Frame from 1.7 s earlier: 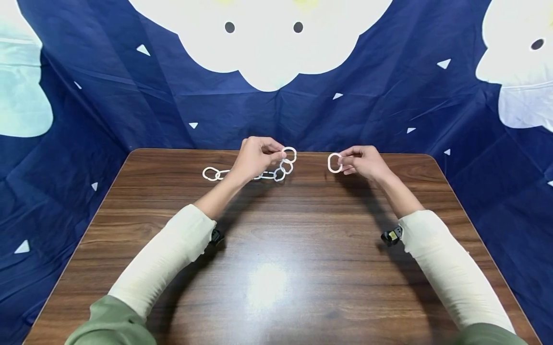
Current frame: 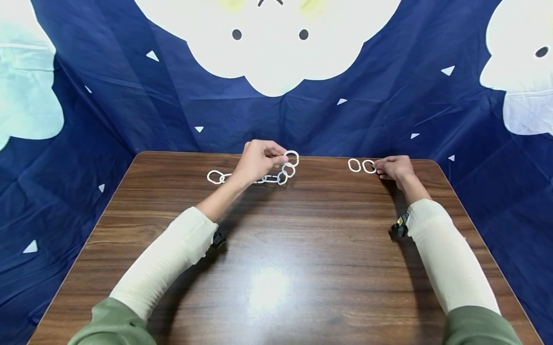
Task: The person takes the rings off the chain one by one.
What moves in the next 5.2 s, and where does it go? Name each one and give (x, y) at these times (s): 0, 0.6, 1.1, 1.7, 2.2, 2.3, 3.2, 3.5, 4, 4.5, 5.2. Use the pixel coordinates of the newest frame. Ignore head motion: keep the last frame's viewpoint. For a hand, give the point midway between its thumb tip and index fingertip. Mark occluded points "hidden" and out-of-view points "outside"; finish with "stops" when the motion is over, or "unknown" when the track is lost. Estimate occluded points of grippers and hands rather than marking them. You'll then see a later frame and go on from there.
right hand: (366, 165) (364, 163) (366, 164) (367, 159) (351, 153) (346, 153) (320, 160) (310, 162) (300, 166) (296, 164) (295, 164)

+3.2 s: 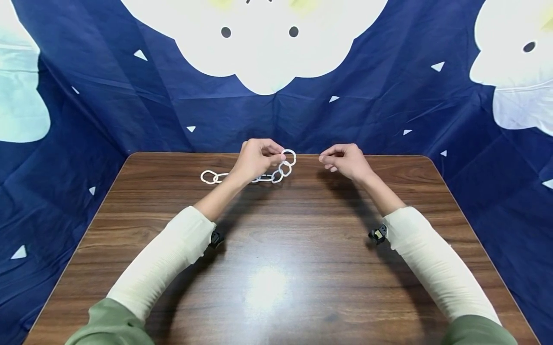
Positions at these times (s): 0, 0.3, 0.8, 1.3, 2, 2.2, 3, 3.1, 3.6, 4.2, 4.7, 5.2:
left hand: (277, 154) (279, 154) (280, 155) (282, 155) (280, 156) (279, 156) (282, 168) (283, 171) (283, 173) (277, 166) (275, 160) (273, 163)
right hand: (313, 158) (303, 160) (293, 165) (289, 162) (289, 162) (288, 162) (288, 160) (288, 160) (287, 161) (289, 159) (292, 162) (294, 164)

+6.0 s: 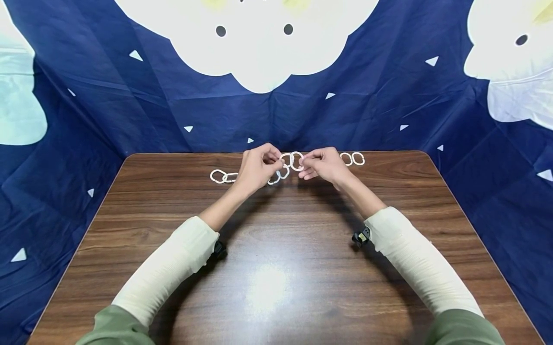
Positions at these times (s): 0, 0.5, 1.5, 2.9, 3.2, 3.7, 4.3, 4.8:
white plastic ring: (297, 161) (297, 162) (303, 164) (307, 160) (323, 156) (337, 157) (367, 157) (377, 157)
right hand: (293, 162) (293, 162) (299, 163) (305, 160) (320, 157) (333, 158) (364, 158) (375, 159)

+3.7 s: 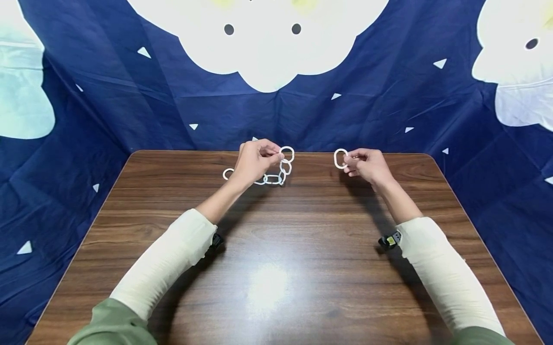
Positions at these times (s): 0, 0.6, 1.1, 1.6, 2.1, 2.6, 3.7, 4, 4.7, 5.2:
white plastic ring: (341, 158) (372, 159) (382, 158) (378, 161) stops
white plastic ring: (287, 154) (290, 154) (292, 154) stops
left hand: (275, 154) (277, 154) (280, 154) stops
right hand: (338, 158) (368, 160) (380, 160) (378, 162) (376, 161) (374, 160) (375, 159) (372, 154) (344, 152) (320, 152)

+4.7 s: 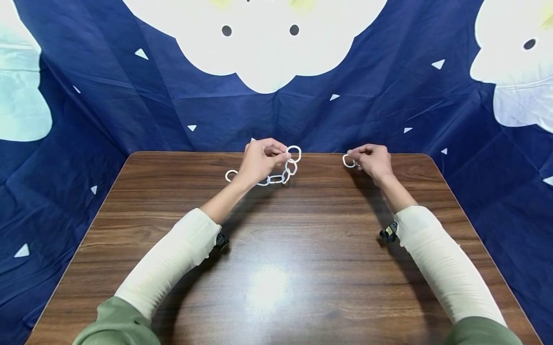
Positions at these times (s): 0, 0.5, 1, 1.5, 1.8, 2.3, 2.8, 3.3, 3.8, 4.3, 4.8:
left hand: (281, 153) (281, 154) (282, 153) (283, 154) (283, 154) (280, 160) stops
right hand: (343, 152) (319, 152) (301, 153) (292, 154) (292, 153) (292, 152) (293, 150) (292, 150) (292, 151) (290, 152) (288, 154)

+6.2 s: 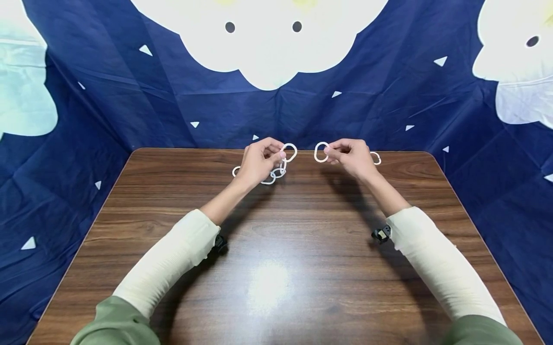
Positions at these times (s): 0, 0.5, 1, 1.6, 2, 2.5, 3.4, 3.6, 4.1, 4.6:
white plastic ring: (321, 151) (338, 158) (350, 164) (363, 166) (373, 167) (386, 166) (390, 162) (390, 160) stops
right hand: (319, 150) (335, 156) (348, 160) (362, 164) (372, 164) (385, 163) (388, 161) (389, 158) stops

